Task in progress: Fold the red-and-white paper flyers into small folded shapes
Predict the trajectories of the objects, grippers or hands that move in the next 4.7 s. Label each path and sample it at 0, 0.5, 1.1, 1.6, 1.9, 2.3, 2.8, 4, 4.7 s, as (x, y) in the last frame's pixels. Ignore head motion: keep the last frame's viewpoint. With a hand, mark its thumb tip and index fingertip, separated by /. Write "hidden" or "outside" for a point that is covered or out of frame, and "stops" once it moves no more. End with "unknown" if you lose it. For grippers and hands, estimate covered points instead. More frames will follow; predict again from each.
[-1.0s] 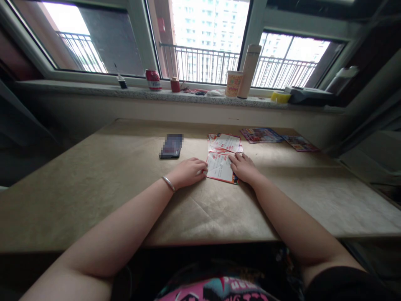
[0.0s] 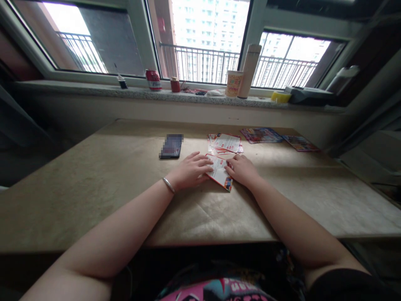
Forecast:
red-and-white paper flyer: (219, 171) (209, 169) (211, 166) stops
left hand: (210, 178)/(213, 173) (198, 171)/(203, 163) (207, 189)/(214, 174) (208, 177)/(207, 179) (208, 175)/(207, 177) (205, 169)/(202, 172) (203, 167)/(202, 169) (200, 166)/(198, 168) (203, 170)/(204, 170)
right hand: (225, 166)/(226, 162) (218, 180)/(215, 169) (218, 179)/(215, 169) (220, 177)/(215, 176) (218, 179)/(212, 183) (220, 174)/(218, 173) (220, 174)/(217, 173) (220, 171)/(212, 170) (219, 172)/(212, 171)

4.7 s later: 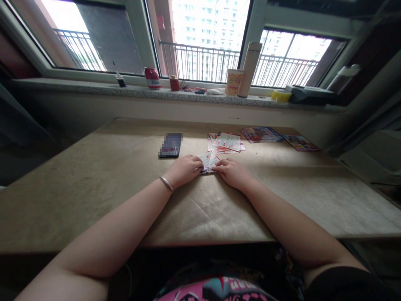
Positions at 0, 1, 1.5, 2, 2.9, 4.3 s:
left hand: (201, 169)/(203, 170) (199, 173)/(201, 173) (199, 169)/(204, 168) (199, 170)/(205, 169) (200, 170)/(201, 169) (212, 179)/(213, 169)

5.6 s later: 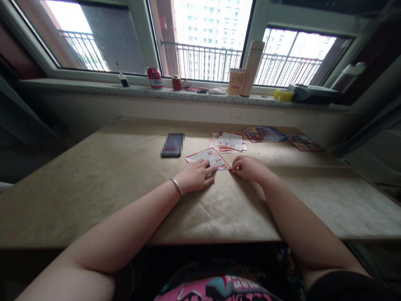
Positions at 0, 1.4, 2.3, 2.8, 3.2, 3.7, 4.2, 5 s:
left hand: (215, 180)/(218, 168) (216, 181)/(219, 169) (194, 173)/(196, 176) (193, 171)/(195, 173) (203, 171)/(204, 167) (204, 167)/(201, 169) (207, 168)/(206, 168) (209, 168)/(207, 170)
right hand: (235, 170)/(230, 171) (222, 172)/(221, 171) (222, 171)/(224, 174) (223, 171)/(224, 174) (221, 170)/(221, 171) stops

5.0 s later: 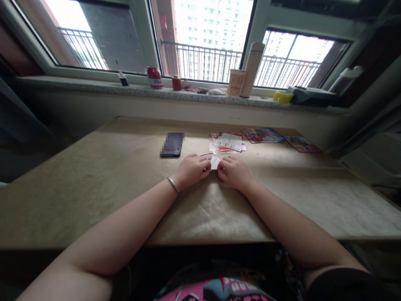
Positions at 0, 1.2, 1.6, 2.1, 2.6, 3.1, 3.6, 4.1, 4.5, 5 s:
red-and-white paper flyer: (214, 161) (214, 160) (215, 160) (215, 161) (212, 160) (212, 158) (212, 158) (218, 160) (218, 167) (215, 174)
left hand: (210, 169)/(207, 171) (203, 160)/(201, 159) (210, 166)/(208, 168) (211, 167)/(208, 168) (205, 161)/(203, 162) (202, 159)/(200, 160) (202, 159)/(200, 160) (205, 162)/(204, 162) (199, 163)/(202, 165) (199, 162)/(198, 166)
right hand: (220, 170)/(220, 171) (229, 166)/(228, 167) (223, 168)/(221, 169) (222, 169)/(220, 170) (226, 166)/(226, 167) (232, 164)/(231, 165) (236, 164)/(235, 164) (232, 160)/(230, 160) stops

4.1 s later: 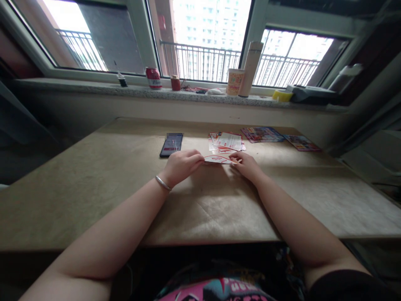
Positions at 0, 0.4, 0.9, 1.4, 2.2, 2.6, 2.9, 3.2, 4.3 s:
red-and-white paper flyer: (216, 160) (216, 167) (214, 174) (212, 173) (211, 168) (212, 170) (215, 163) stops
left hand: (203, 162)/(202, 162) (197, 163)/(200, 165) (197, 162)/(197, 165) (193, 161)/(194, 164) (196, 157)/(195, 159) (196, 160)/(200, 160) (208, 172)/(211, 168) (206, 177)/(208, 171) (205, 172)/(211, 171)
right hand: (231, 160)/(229, 159) (234, 157)/(231, 156) (234, 159)/(230, 157) (228, 164)/(225, 160) (221, 165)/(219, 156) (225, 163)/(224, 161) (228, 162)/(226, 161) (226, 164)/(225, 165) (222, 172)/(220, 173)

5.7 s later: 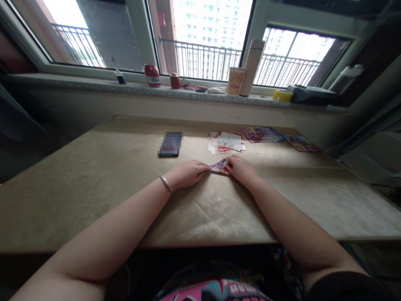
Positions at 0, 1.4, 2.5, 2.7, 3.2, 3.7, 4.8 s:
left hand: (204, 173)/(212, 172) (208, 173)/(212, 170) (208, 174)/(212, 171) (209, 175)/(213, 171) (208, 174)/(211, 172) (208, 175)/(210, 172) (202, 171)/(203, 173)
right hand: (226, 166)/(227, 167) (219, 166)/(221, 167) stops

